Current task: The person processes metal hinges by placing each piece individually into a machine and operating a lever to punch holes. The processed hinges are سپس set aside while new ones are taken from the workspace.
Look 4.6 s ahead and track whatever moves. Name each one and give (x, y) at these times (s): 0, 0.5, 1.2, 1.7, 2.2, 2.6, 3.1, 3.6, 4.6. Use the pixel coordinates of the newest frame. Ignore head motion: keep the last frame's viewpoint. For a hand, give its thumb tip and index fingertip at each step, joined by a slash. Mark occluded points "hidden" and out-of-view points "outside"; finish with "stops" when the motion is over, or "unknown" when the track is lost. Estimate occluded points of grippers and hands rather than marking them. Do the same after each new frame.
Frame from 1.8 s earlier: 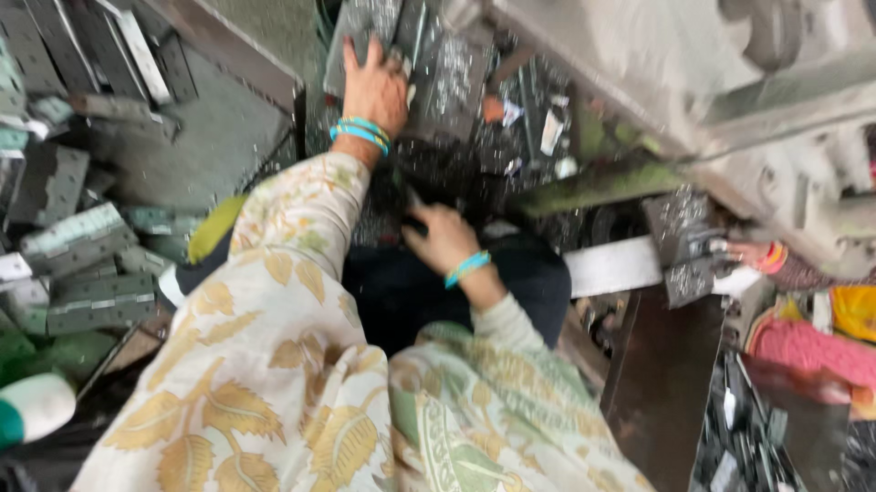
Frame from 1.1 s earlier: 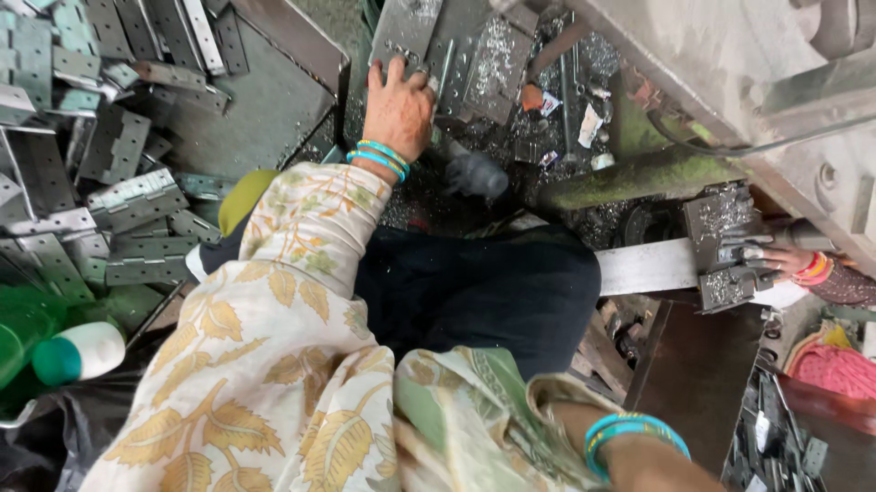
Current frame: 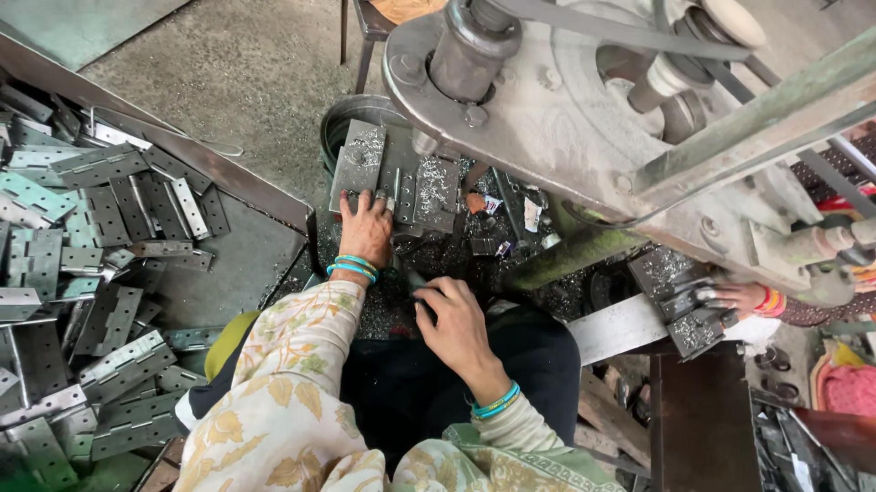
metal lever with black grip: (411, 276) (414, 275) (408, 279) (403, 275) (409, 297) (403, 303) (404, 301) (406, 308) (414, 296)
steel hinge: (398, 191) (399, 210) (400, 201) (402, 189) (401, 185) (407, 177) (411, 165) (411, 162) (405, 153)
left hand: (384, 240)/(386, 207) (385, 226)/(387, 208) (382, 212)/(375, 184) (391, 216)/(387, 207) (393, 216)/(390, 203) (397, 205)/(394, 192) (398, 196)/(397, 184) (403, 194)/(398, 177) (398, 196)/(393, 174)
right hand: (419, 308)/(418, 294) (429, 283)/(428, 269) (409, 233)/(405, 213) (406, 316)/(412, 268) (410, 330)/(415, 290) (404, 350)/(410, 306) (404, 344)/(406, 323) (403, 346)/(404, 324) (415, 335)/(412, 321)

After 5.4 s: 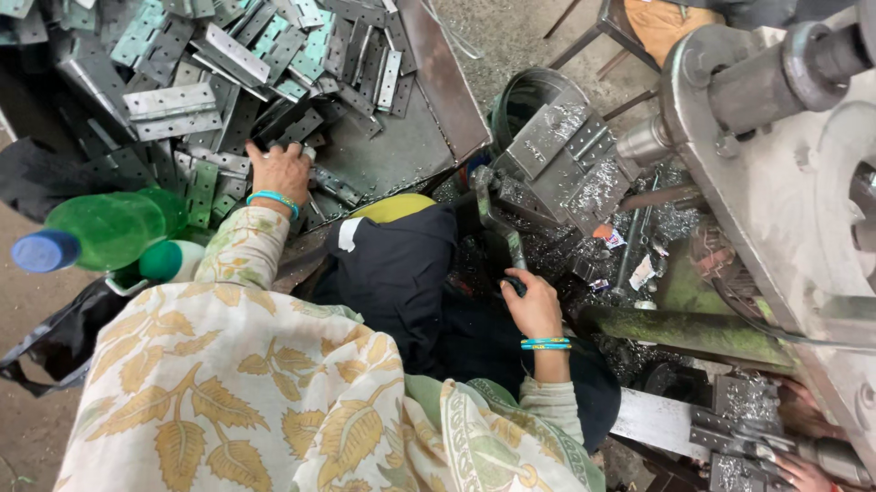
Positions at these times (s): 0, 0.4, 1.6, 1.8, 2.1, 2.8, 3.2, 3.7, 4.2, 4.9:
metal lever with black grip: (513, 246) (512, 249) (511, 248) (513, 247) (515, 249) (499, 267) (510, 261) (497, 268) stops
steel hinge: (323, 180) (326, 183) (553, 162) (558, 166) (560, 167) (568, 167) (571, 163) (584, 153) (585, 151) (597, 149)
left hand: (299, 175)/(303, 165) (314, 187)/(309, 156) (506, 191)/(546, 179) (532, 184)/(549, 164) (534, 189)/(537, 183) (540, 176)/(551, 170) (543, 180)/(544, 177) (557, 170)/(558, 166) (557, 166)/(556, 162) (562, 169)/(564, 160)
right hand: (503, 282)/(509, 270) (501, 284)/(507, 270) (498, 277)/(508, 262) (499, 278)/(508, 264) (504, 274)/(516, 261) (482, 297)/(495, 279) (495, 289)/(505, 278) (480, 300)/(487, 287) stops

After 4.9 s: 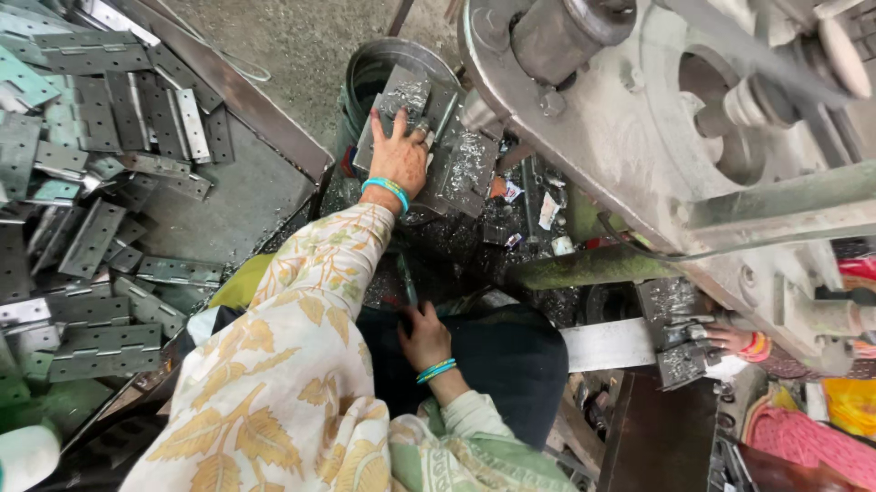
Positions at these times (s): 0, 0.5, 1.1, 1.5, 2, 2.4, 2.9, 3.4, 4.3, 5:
metal lever with black grip: (408, 283) (408, 263) (406, 258) (418, 266) (418, 266) (409, 258) (413, 264) (411, 276) (405, 292) (414, 252)
steel hinge: (445, 122) (420, 154) (425, 177) (449, 177) (424, 161) (419, 156) (426, 147) (428, 140) (437, 123) (436, 111)
left hand: (420, 156)/(420, 145) (398, 191)/(400, 177) (399, 209)/(402, 196) (402, 177)/(412, 164) (412, 194)/(404, 174) (405, 182)/(405, 168) (409, 177)/(409, 168) (410, 169)/(411, 156) (423, 164)/(416, 154) (240, 260)/(240, 235)
right hand: (398, 321)/(400, 308) (403, 305)/(409, 288) (407, 308)/(417, 262) (463, 208)/(479, 184) (425, 214)/(423, 187) (410, 299)/(422, 258) (412, 305)/(414, 284) (407, 317)/(407, 299) (397, 331)/(397, 313) (414, 303)/(416, 286)

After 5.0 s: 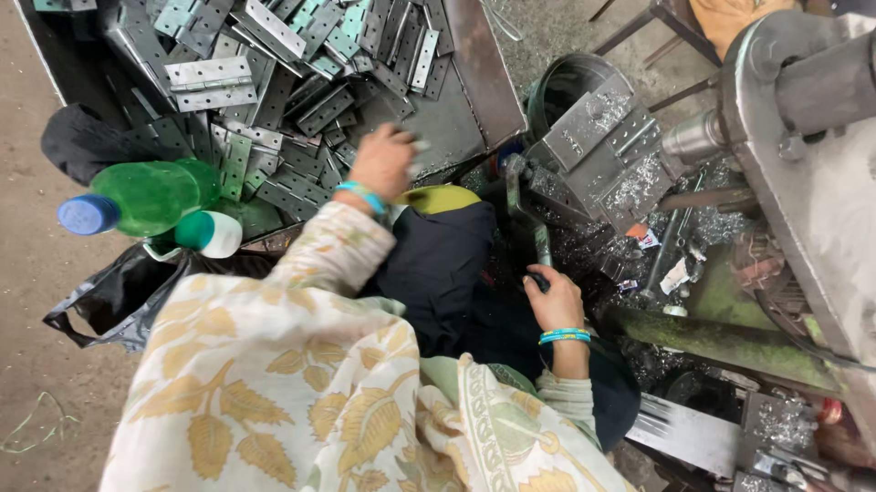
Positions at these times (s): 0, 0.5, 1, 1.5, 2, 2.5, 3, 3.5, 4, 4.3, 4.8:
metal lever with black grip: (541, 241) (538, 244) (535, 244) (529, 251) (530, 251) (530, 248) (521, 253) (532, 252) (545, 245) (538, 247) (538, 250)
steel hinge: hidden (382, 165) (414, 126) (588, 165) (593, 161) (596, 157) stops
left hand: (412, 169)/(423, 151) (364, 167)/(381, 154) (408, 133)/(409, 108) (557, 204)/(572, 190) (563, 187)/(563, 173) (567, 187)/(567, 172) (569, 182)/(571, 168) (565, 183)/(565, 176) (574, 179)/(577, 165) (570, 182)/(572, 172) (576, 176)/(578, 163)
right hand: (525, 278)/(531, 266) (523, 280)/(528, 268) (519, 279)/(525, 268) (514, 281)/(523, 265) (512, 279)/(521, 264) (510, 279)/(520, 267) (502, 284)/(506, 274) (514, 276)/(525, 268) (530, 261)/(537, 257) (519, 273)/(533, 263) (520, 273)/(531, 266)

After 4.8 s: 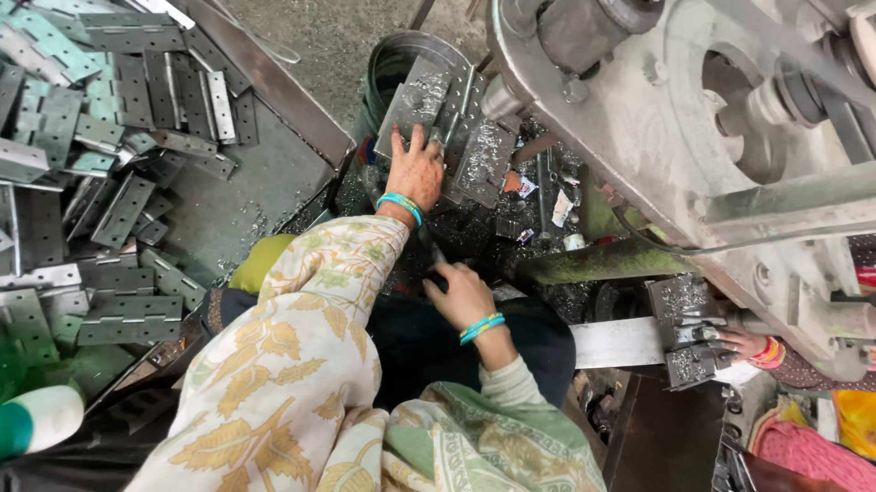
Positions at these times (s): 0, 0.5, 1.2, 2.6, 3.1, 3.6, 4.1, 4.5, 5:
steel hinge: (452, 139) (452, 131) (455, 127) (455, 115) (436, 174) (452, 176) (475, 171) (446, 187) (440, 144)
left hand: (436, 168)/(434, 153) (436, 162)/(436, 149) (440, 158)/(436, 149) (445, 154)/(436, 138) (419, 208)/(421, 188) (447, 184)/(434, 177) (429, 153)/(432, 133) (442, 188)/(437, 175) (430, 173)/(431, 155)
right hand: (427, 285)/(435, 272) (425, 284)/(432, 271) (424, 291)/(431, 276) (426, 283)/(431, 270) (421, 287)/(428, 273) (474, 225)/(494, 198) (493, 192)/(499, 179) (451, 227)/(455, 199) (429, 260)/(443, 230)

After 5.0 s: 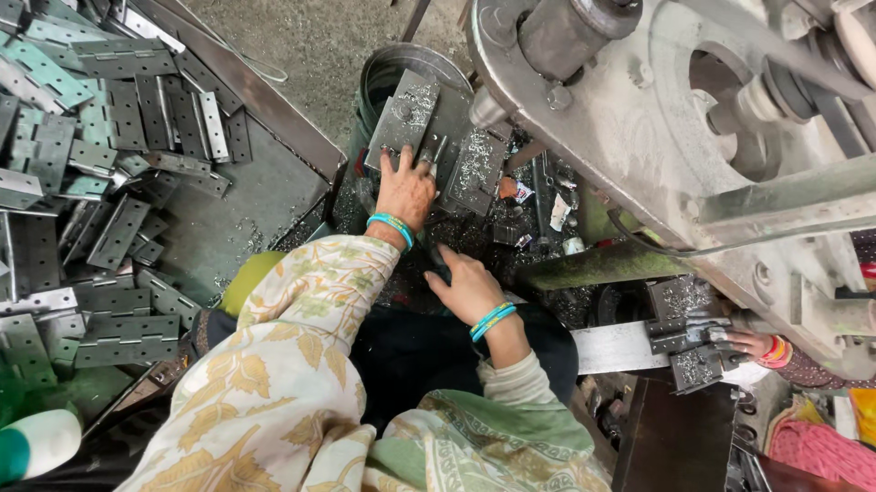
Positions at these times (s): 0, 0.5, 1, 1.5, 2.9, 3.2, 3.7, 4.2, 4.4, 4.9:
metal lever with black grip: (431, 249) (419, 275) (418, 286) (415, 286) (411, 268) (412, 266) (428, 259) (440, 253) stops
steel hinge: (435, 159) (442, 148) (447, 144) (450, 132) (457, 119) stops
steel hinge: (19, 189) (19, 189) (19, 189) (19, 189) (19, 189) outside (288, 174) (444, 163) stops
left hand: (426, 187)/(427, 170) (427, 187)/(426, 171) (429, 175)/(428, 164) (433, 168)/(431, 158) (150, 196)/(137, 178) (63, 172)/(73, 167) (277, 184)/(295, 161) (420, 201)/(430, 186) (422, 211)/(424, 192) (428, 204)/(422, 183)
right hand: (428, 274)/(441, 243) (413, 320)/(432, 270) (408, 323)/(417, 282) (408, 326)/(408, 303) (439, 291)/(439, 273) (437, 292)/(439, 274) (431, 292)/(434, 274) stops

